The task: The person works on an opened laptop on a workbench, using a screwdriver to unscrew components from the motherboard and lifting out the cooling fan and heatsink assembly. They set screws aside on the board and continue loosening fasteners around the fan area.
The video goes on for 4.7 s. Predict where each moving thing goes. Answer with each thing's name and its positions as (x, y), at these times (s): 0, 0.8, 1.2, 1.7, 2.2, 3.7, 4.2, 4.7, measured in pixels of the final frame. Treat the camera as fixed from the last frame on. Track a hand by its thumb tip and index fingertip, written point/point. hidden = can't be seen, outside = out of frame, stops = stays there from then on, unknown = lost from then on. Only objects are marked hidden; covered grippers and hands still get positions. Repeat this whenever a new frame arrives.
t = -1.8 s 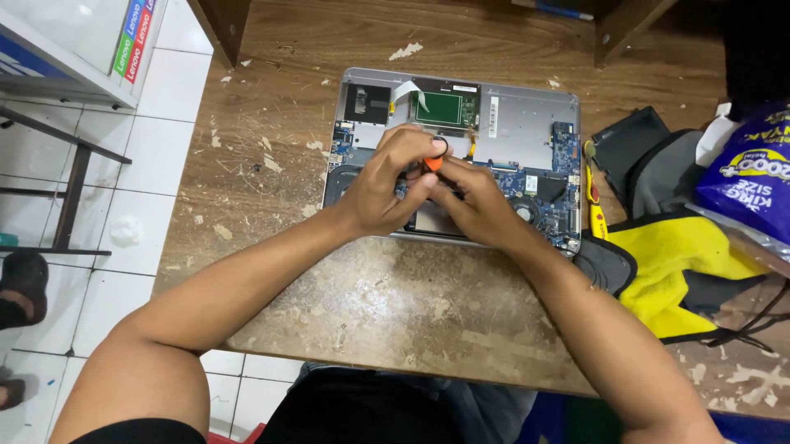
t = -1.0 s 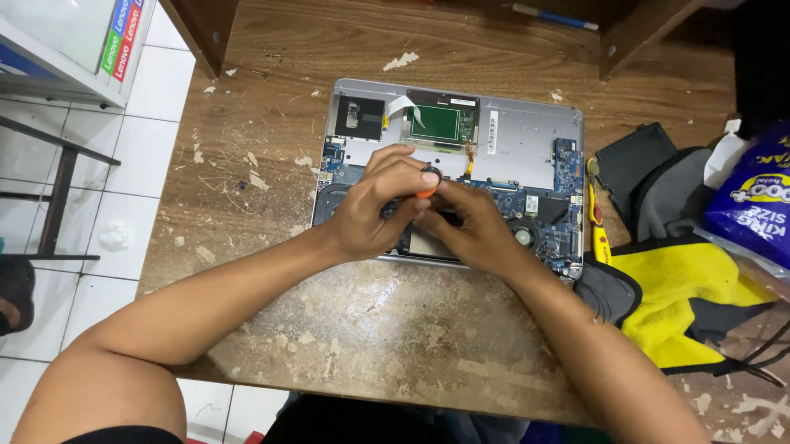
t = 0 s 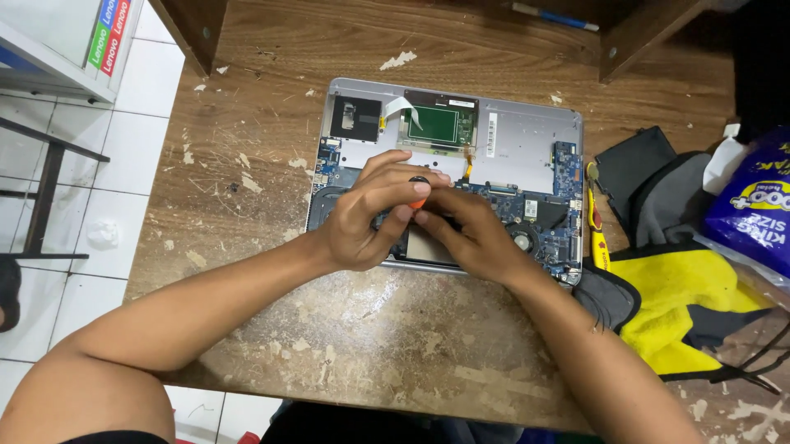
orange and black screwdriver: (417, 201) (418, 204) (420, 206) (422, 206) (421, 198) (435, 188) (431, 182) (414, 163)
left hand: (411, 213)/(431, 189) (424, 223)/(434, 195) (425, 221)/(430, 194) (429, 223)/(439, 193) (420, 218)/(438, 189) (429, 202)/(447, 178) (433, 198)/(440, 183) (410, 176)/(424, 163)
right hand: (419, 213)/(405, 206) (417, 216)/(409, 205) (417, 218)/(415, 200) (416, 217)/(410, 202) (420, 208)/(403, 199) (420, 210)/(408, 211) (427, 207)/(410, 191) (433, 200)/(416, 179)

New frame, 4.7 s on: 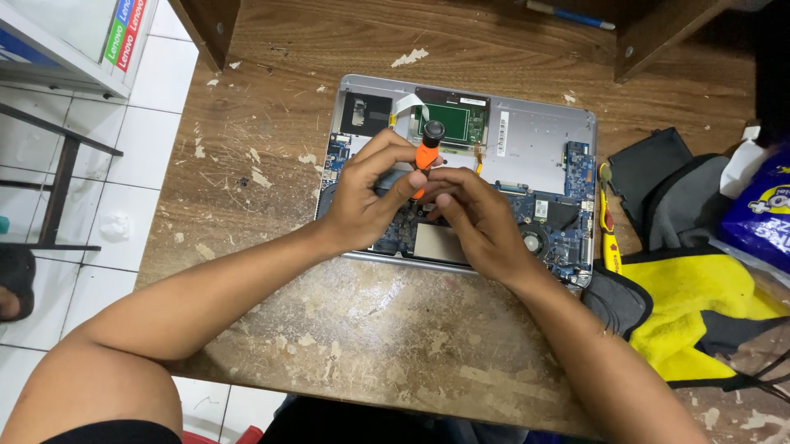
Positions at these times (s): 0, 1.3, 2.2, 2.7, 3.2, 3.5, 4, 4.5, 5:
orange and black screwdriver: (425, 160) (389, 154) (386, 152) (392, 148) stops
left hand: (421, 173)/(435, 161) (406, 167)/(398, 149) (408, 165)/(399, 149) (411, 164)/(403, 151) (416, 165)/(407, 150) (416, 168)/(407, 153) (413, 165)/(405, 151) stops
right hand: (443, 198)/(426, 176) (441, 202)/(438, 192) (459, 178)/(451, 171) (461, 168)/(450, 161) (445, 172)/(438, 164) (445, 171)/(437, 163) (460, 178)/(445, 168) (457, 182)/(439, 171) (445, 190)/(431, 180)

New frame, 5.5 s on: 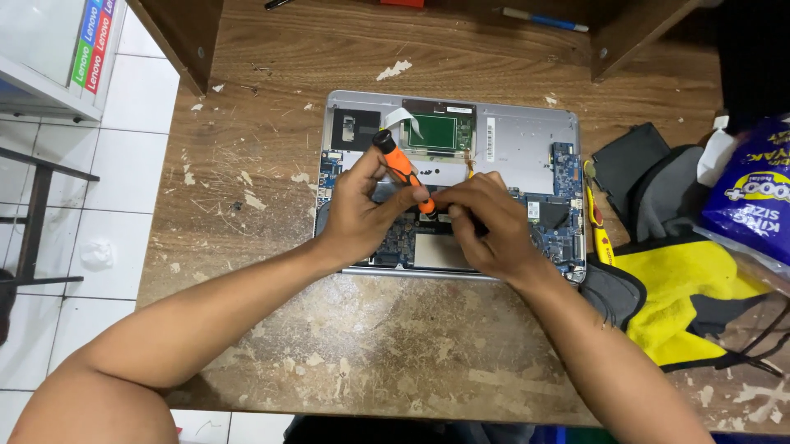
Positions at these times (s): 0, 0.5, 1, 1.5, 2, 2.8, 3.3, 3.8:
orange and black screwdriver: (405, 171) (434, 196) (538, 183) (604, 193) (587, 191) (564, 190) stops
left hand: (427, 195)/(413, 177) (444, 225)/(432, 214) (455, 288)/(486, 211) (436, 275)/(483, 249) (420, 268)/(466, 244) (469, 255)/(476, 228) (482, 225)/(487, 212) (484, 222)/(489, 213)
right hand: (454, 201)/(432, 203) (432, 234)/(443, 198) (501, 210)/(502, 195) (563, 217)/(571, 199) (550, 206)/(556, 191) (531, 204)/(538, 189) stops

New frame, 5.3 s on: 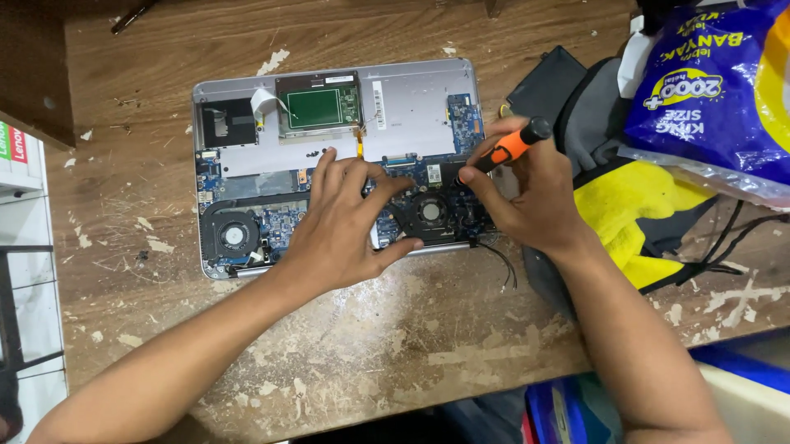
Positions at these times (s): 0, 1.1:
right hand: (465, 172)/(489, 124) (460, 175)/(513, 113)

